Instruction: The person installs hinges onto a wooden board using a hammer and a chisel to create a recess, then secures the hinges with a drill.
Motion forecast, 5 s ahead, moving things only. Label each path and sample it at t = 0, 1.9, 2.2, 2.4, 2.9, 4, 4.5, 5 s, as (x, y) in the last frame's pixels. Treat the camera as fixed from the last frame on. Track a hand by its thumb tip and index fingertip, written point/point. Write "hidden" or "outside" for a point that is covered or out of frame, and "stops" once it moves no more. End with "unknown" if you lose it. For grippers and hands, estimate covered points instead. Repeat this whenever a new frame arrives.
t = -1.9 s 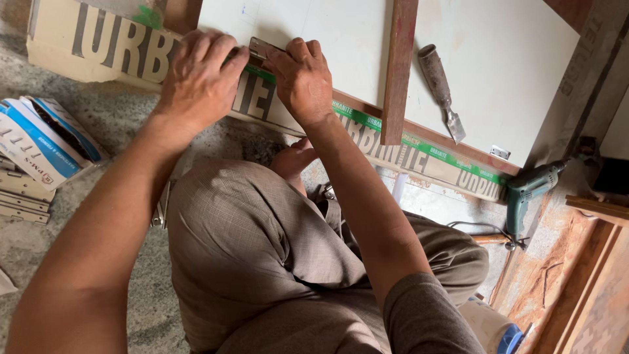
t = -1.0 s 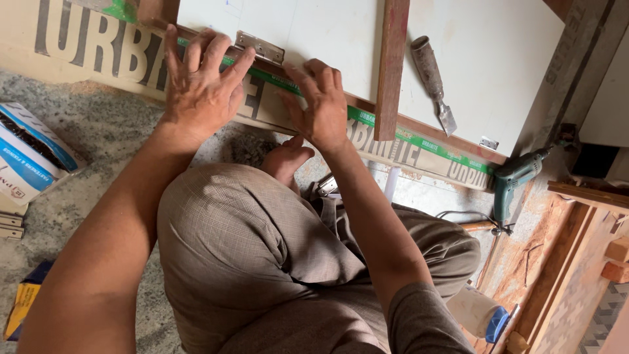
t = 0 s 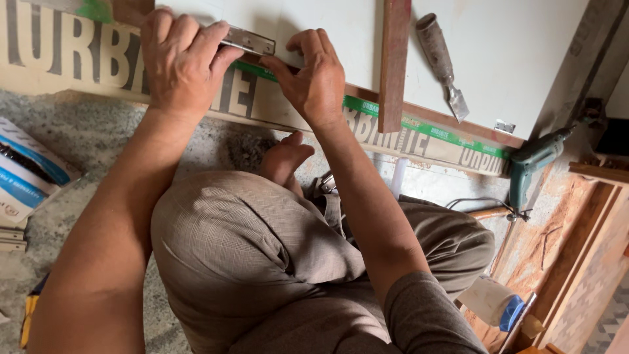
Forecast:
steel butt hinge: (247, 41) hidden (247, 47) (229, 60) stops
right hand: (266, 60)/(294, 48) (296, 70)/(279, 47) (345, 109)/(350, 91) (402, 146)/(410, 131) (395, 155)/(405, 140) (422, 143)/(424, 139) (459, 231)/(460, 241) (466, 207)/(475, 213)

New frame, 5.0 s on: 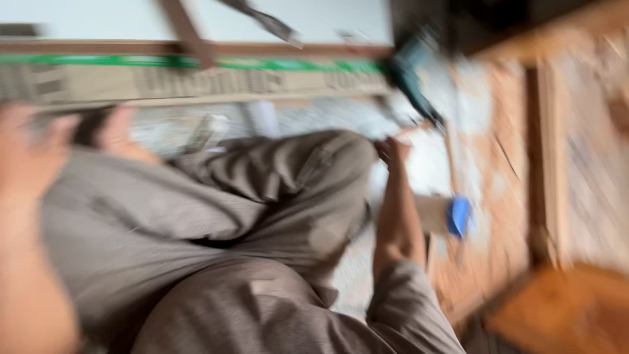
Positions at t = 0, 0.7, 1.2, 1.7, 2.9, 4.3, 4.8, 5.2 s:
steel butt hinge: (16, 31) (50, 16) (61, 24) (71, 30) (79, 35) (115, 52) (114, 53) (89, 43)
blue ball-peen hammer with wooden handle: (409, 132) (468, 146) (334, 37) (126, 76) (130, 79) (106, 64) (119, 65) (143, 88)
right hand: (386, 129)/(406, 135) (442, 150)/(438, 157) (338, 91)/(339, 68) (155, 67)/(114, 66) (156, 74)/(114, 64) (137, 57)/(93, 49) (149, 55)/(108, 48) (179, 76)/(136, 70)

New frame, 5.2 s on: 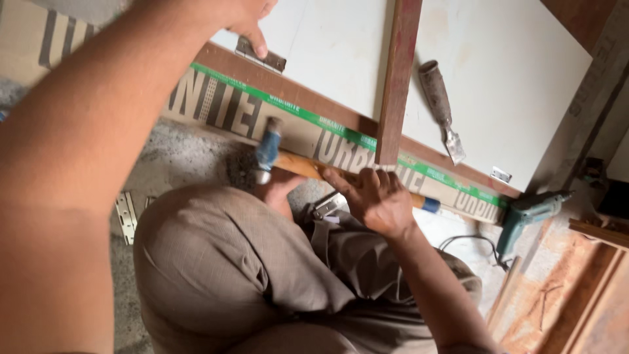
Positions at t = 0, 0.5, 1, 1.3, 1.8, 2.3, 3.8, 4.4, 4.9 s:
steel butt hinge: (261, 55) (269, 50) (269, 50) (269, 50) (269, 50) (268, 54) (265, 71) (265, 63) (266, 59)
blue ball-peen hammer with wooden handle: (322, 172) (342, 152) (341, 160) (342, 158) (341, 160) (340, 158) (310, 121) (280, 158) (328, 186)
white laminated wooden board: (408, 61) (408, 61) (408, 61) (408, 61) (408, 61) (408, 61) (383, 73) (387, 66) (386, 64)
left hand: (265, 52)/(256, 20) (259, 65)/(257, 19) (263, 64)/(246, 16) (262, 69)/(243, 14) (268, 70)/(248, 10) (266, 70)/(253, 35) (263, 65)/outside (264, 56)/outside (264, 54)/outside
right hand: (354, 169)/(331, 162) (363, 173)/(349, 151) (349, 177)/(353, 152) (347, 179)/(353, 149) (346, 183)/(353, 149) (347, 177)/(354, 153) (335, 138)/(316, 118) (314, 157)/(297, 136) (338, 205)/(331, 179)

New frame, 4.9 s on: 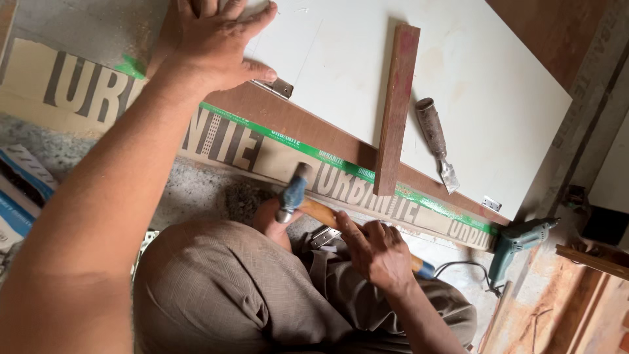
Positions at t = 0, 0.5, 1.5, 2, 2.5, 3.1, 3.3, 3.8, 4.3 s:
steel butt hinge: (275, 87) (274, 76) (284, 80) hidden hidden hidden hidden hidden (300, 63)
blue ball-peen hammer with wooden handle: (339, 222) (330, 199) (328, 197) (299, 173) (321, 177) (330, 197) stops
white laminated wooden board: (393, 84) (402, 76) (409, 83) (425, 88) stops
left hand: (273, 82)/(269, 9) (275, 76)/outside (273, 81)/outside (256, 173)/(240, 148) (264, 199)/(252, 179) (263, 199)/(242, 159) (277, 201)/(259, 152) (320, 192)/(310, 120) (281, 89)/outside
right hand: (347, 236)/(341, 213) (348, 213)/(339, 190) (342, 204)/(330, 182) (313, 194)/(319, 164) (344, 194)/(368, 162) (476, 177)/(484, 182) (477, 175)/(489, 179) (480, 173)/(489, 179) (494, 186)/(480, 186)

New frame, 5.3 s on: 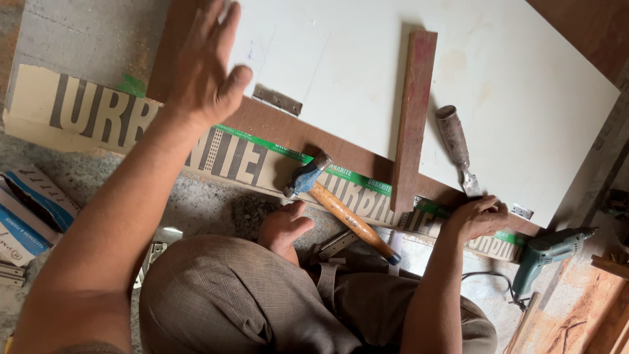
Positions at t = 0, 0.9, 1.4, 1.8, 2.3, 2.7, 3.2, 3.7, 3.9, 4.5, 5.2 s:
steel butt hinge: (277, 99) (277, 99) (277, 146) (372, 141) (361, 152) stops
wood chisel with worn brown handle: (458, 150) (458, 150) (458, 150) (458, 150) (458, 150) (458, 150) (458, 150) (458, 150) (458, 150) (471, 161) outside
white laminated wooden board: (413, 88) (395, 100) (410, 103) stops
small white paper shim: hidden hidden hidden (304, 141) (304, 141) (298, 146) (294, 147) (358, 140) (396, 147) (365, 133) (365, 133)
left hand: (244, 74)/outside (194, 140)/(212, 96) (119, 297)/(109, 284) (124, 290)/(109, 271) (142, 291)/(129, 274) (147, 289)/(135, 269) (149, 283)/(137, 265) (148, 280)/(136, 263) (149, 281)/(136, 261) (138, 259)/(105, 249) outside
right hand: (495, 197)/(498, 204) (354, 175)/(369, 161) (293, 137)/(295, 134) (379, 138)/(385, 132) (306, 158)/(312, 149) (301, 161)/(300, 154) (294, 157)/(294, 150) (361, 148)/(358, 146) (400, 153)/(395, 151) (444, 156)/(448, 154) (322, 316)/(328, 316)

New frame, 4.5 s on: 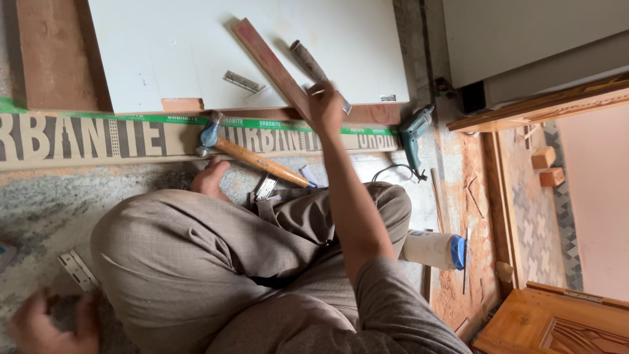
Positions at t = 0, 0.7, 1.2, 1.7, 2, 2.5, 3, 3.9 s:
blue ball-peen hammer with wooden handle: (251, 158) (251, 158) (242, 162) (381, 111) (462, 156) (379, 147) (341, 167) (334, 170)
wood chisel with worn brown handle: (318, 76) (248, 220) outside (133, 341) (223, 185) (221, 140) (209, 138) (208, 138)
left hand: (86, 296)/(43, 296) (229, 260)/(192, 227) outside (178, 301)/(142, 276) (264, 172)/(244, 179) (258, 142)/(240, 151) (247, 141)/(231, 149) (247, 141)/(230, 150)
right hand: (308, 90)/(312, 90) (269, 212)/(270, 203) (259, 175)/(264, 167) (382, 132)/(376, 103) (439, 207)/(423, 170) (362, 187)/(353, 159) (333, 197)/(329, 176) (327, 196)/(325, 174)

